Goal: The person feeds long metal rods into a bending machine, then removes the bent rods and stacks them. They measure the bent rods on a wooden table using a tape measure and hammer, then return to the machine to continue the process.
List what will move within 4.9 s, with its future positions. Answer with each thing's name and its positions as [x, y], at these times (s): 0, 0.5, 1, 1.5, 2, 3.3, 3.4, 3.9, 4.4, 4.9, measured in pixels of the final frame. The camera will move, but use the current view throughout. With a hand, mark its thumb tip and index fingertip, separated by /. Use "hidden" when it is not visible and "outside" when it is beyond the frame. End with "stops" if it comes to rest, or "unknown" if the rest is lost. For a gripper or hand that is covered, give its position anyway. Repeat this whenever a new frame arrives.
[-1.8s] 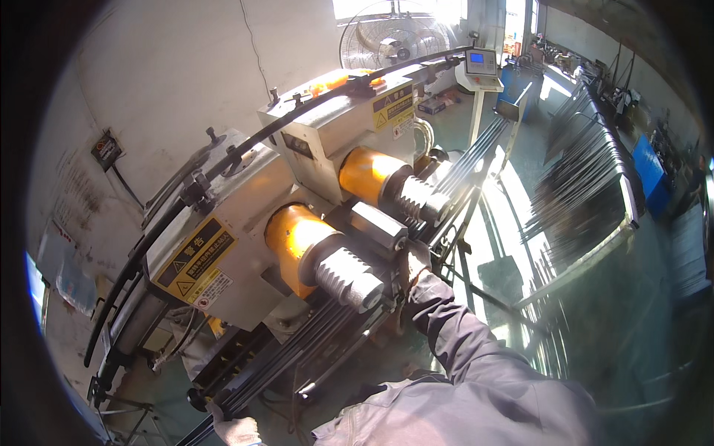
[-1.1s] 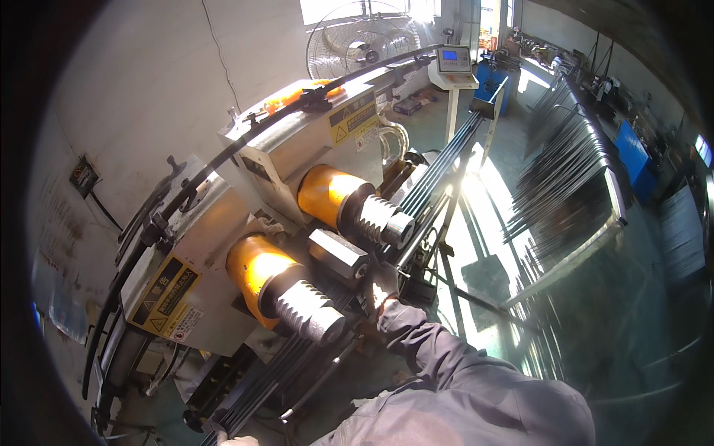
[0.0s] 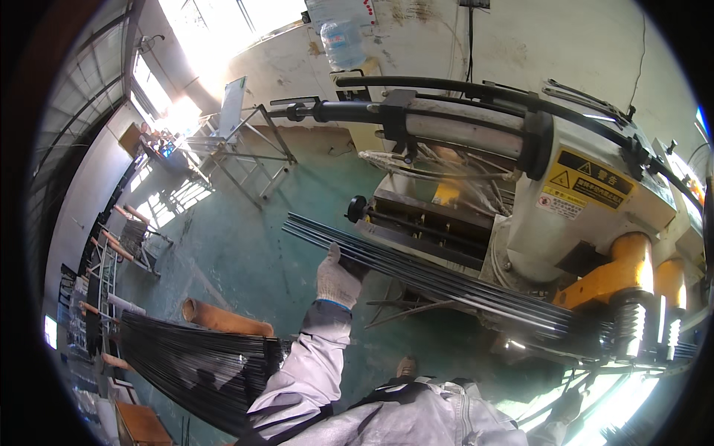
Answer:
bundle of dark metal rods: [602, 334] [584, 334] [599, 338] [549, 371] [549, 371] [600, 322] [603, 322] [616, 324] stops
left hand: [331, 245]/[349, 238] [280, 218]/[296, 211] [272, 217]/[291, 212] [395, 326]/[403, 329] [437, 349]/[434, 352] [357, 144]/[355, 140] [377, 98]/[376, 101] unknown
right hand: [575, 359]/[568, 360] [533, 413]/[523, 415] [524, 410]/[516, 414] [539, 394]/[539, 396] [534, 412]/[532, 415] unknown

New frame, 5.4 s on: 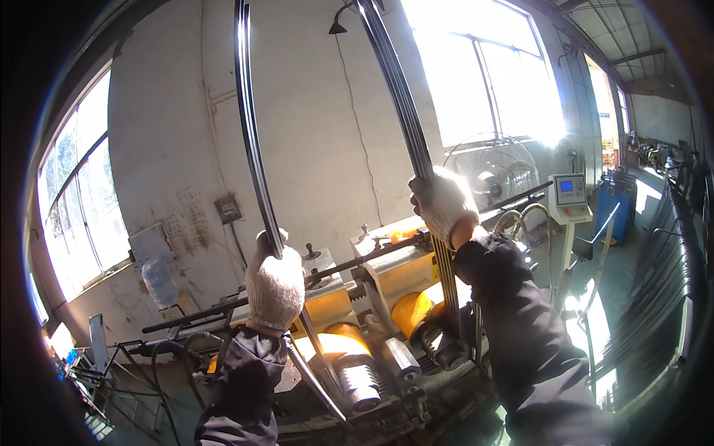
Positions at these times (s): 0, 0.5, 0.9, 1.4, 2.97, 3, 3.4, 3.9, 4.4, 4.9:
left hand: [273, 237]/[289, 239] [282, 264]/[279, 252] [282, 288]/[282, 281] [272, 291]/[271, 284] unknown
right hand: [411, 185]/[416, 193] [423, 187]/[421, 196] [464, 261]/[469, 248] [426, 377]/[423, 368] outside outside unknown

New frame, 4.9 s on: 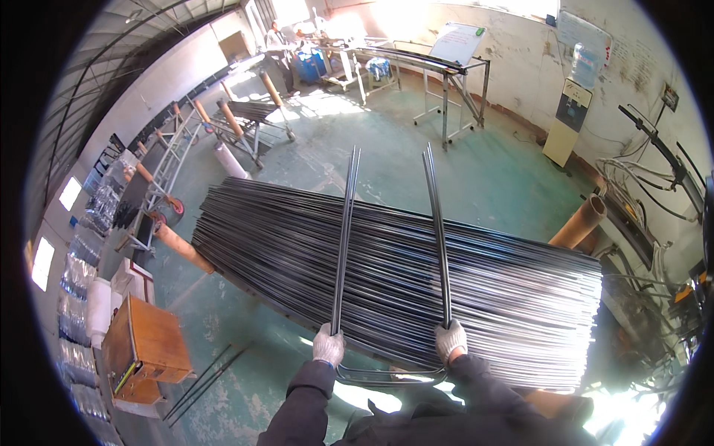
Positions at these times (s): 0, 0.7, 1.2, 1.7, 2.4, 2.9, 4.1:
bundle of dark metal rods: [390, 379] [384, 366] [379, 367] [379, 367] hidden hidden hidden
single U-shaped metal rod: hidden hidden [341, 364] [208, 378] [158, 348] [143, 344] [136, 336]
left hand: [340, 335]/[339, 334] [335, 323]/[334, 323] [289, 315]/[294, 316] [176, 363]/[180, 366] [147, 369]/[150, 371] [138, 366]/[138, 367] [136, 344]/[138, 348]
right hand: [438, 328]/[444, 332] [441, 329]/[443, 315] [401, 311]/[402, 296] [211, 330]/[213, 325] [150, 311]/[156, 316] [134, 317]/[139, 320] [134, 322]/[134, 319]

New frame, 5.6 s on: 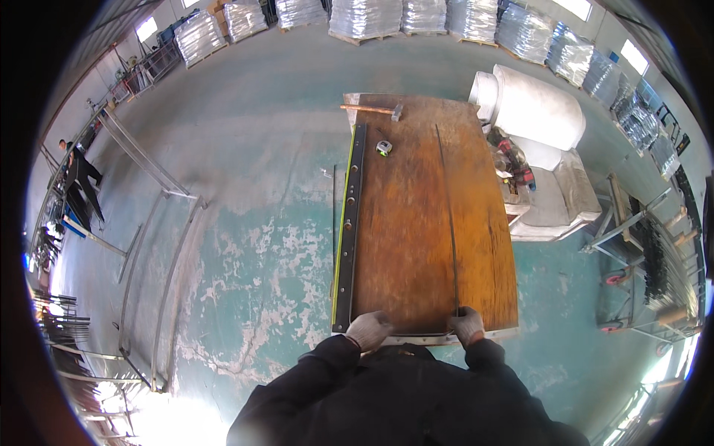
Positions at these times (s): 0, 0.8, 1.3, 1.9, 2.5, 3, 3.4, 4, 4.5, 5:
single U-shaped metal rod: [411, 334] [386, 340] [400, 333] [403, 334] [404, 334] [410, 334] [350, 308] [287, 177] [318, 106] [360, 90]
left hand: [392, 330]/[387, 326] [358, 285]/[363, 272] [357, 319]/[359, 309] [377, 346]/[368, 337] [356, 334]/[358, 332] [334, 324]/[335, 321] [261, 280]/[265, 281] [252, 160]/[261, 162] [292, 104]/[292, 106] [330, 82]/[329, 84]
right hand: [449, 320]/[452, 315] [436, 288]/[425, 296] [453, 302]/[456, 297] [441, 335]/[441, 329] [449, 321]/[457, 312] [464, 292]/[454, 292] [419, 292]/[415, 288] [352, 137]/[346, 143] [361, 81]/[362, 82] [395, 82]/[397, 80]

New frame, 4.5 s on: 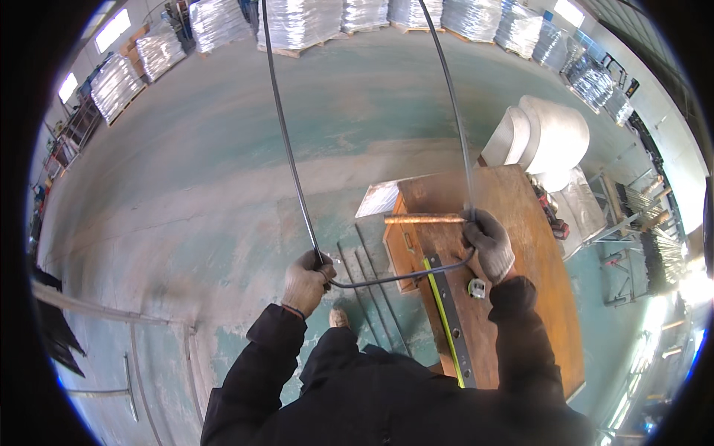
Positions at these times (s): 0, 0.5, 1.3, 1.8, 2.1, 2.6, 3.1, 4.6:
single U-shaped metal rod: [399, 278] [400, 177] [402, 194] [403, 191] [401, 190] [429, 184] [467, 353] [472, 393]
tape measure: [476, 289] [476, 289] [476, 289] [476, 289] [476, 289] [476, 289] [476, 289] [471, 352]
left hand: [331, 266]/[330, 266] [349, 172]/[347, 174] [359, 187]/[357, 189] [358, 183]/[356, 185] [358, 181]/[356, 184] [378, 174]/[376, 175] [458, 296]/[456, 293] [489, 366]/[494, 357]
right hand: [470, 224]/[464, 218] [439, 153]/[438, 147] [436, 168]/[435, 165] [434, 165]/[433, 163] [435, 166]/[433, 163] [468, 163]/[468, 159] [516, 370]/[519, 368] [496, 364]/[488, 358]

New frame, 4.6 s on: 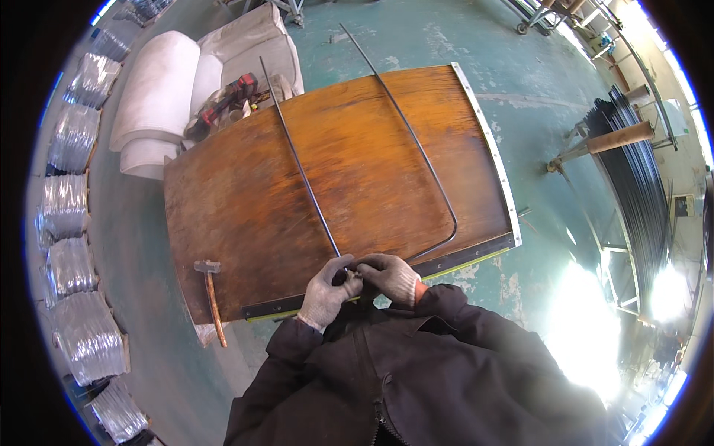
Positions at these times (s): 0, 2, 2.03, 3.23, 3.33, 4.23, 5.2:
tape measure: [347, 275] [307, 279] [307, 279] [312, 278] [312, 279] [315, 276] [283, 270]
left hand: [357, 281]/[351, 263] [317, 272]/[306, 282] [318, 272]/[307, 282] [317, 272]/[307, 278] [317, 272]/[307, 278] [320, 271]/[308, 277] [287, 259]/[280, 271]
right hand: [357, 268]/[353, 266] [457, 208]/[460, 212] [457, 209]/[460, 213] [457, 220]/[458, 213] [457, 220]/[458, 213] [459, 218]/[459, 212] [452, 202]/[450, 206]

